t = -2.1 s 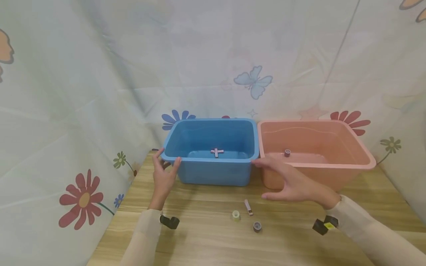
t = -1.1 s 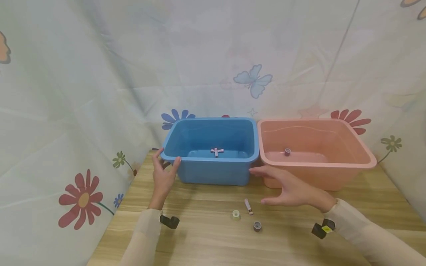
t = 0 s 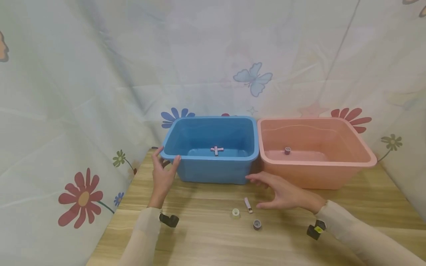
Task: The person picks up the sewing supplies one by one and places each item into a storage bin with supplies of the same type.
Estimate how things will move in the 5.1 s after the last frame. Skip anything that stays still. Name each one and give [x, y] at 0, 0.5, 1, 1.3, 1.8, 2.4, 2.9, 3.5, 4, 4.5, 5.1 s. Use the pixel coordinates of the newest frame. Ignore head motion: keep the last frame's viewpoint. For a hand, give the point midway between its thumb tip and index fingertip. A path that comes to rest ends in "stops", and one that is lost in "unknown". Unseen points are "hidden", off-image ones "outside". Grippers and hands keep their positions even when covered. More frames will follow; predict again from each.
right hand: [246, 190] [245, 192] [244, 194] [242, 196] [242, 197] [240, 199] [239, 201] [241, 203] stops

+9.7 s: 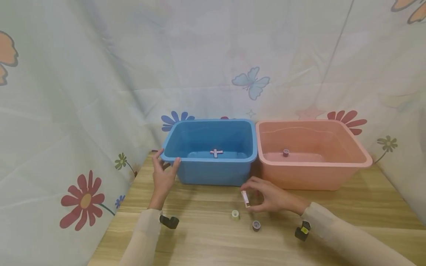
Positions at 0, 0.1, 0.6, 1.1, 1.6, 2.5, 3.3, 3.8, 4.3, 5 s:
small white and pink needle case: [246, 199] [245, 199] [244, 198] [245, 196] [246, 193] [247, 191] [247, 183] [247, 181] [246, 177] [245, 167]
right hand: [239, 199] [239, 198] [237, 197] [239, 195] [239, 193] [239, 190] [241, 183] [241, 181] [240, 177] [237, 168]

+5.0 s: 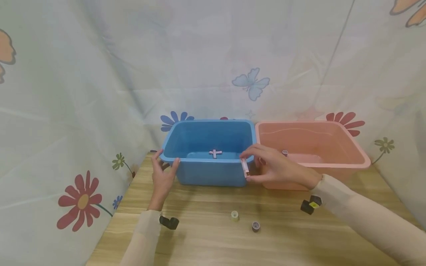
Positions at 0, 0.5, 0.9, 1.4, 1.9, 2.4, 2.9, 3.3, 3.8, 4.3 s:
small white and pink needle case: [245, 168] [244, 162] [243, 156] [241, 149] [239, 145] [237, 143] [234, 140] [232, 136] [230, 134] [228, 131]
right hand: [238, 168] [237, 162] [237, 157] [235, 150] [233, 147] [230, 145] [228, 142] [226, 139] [225, 136] [222, 132]

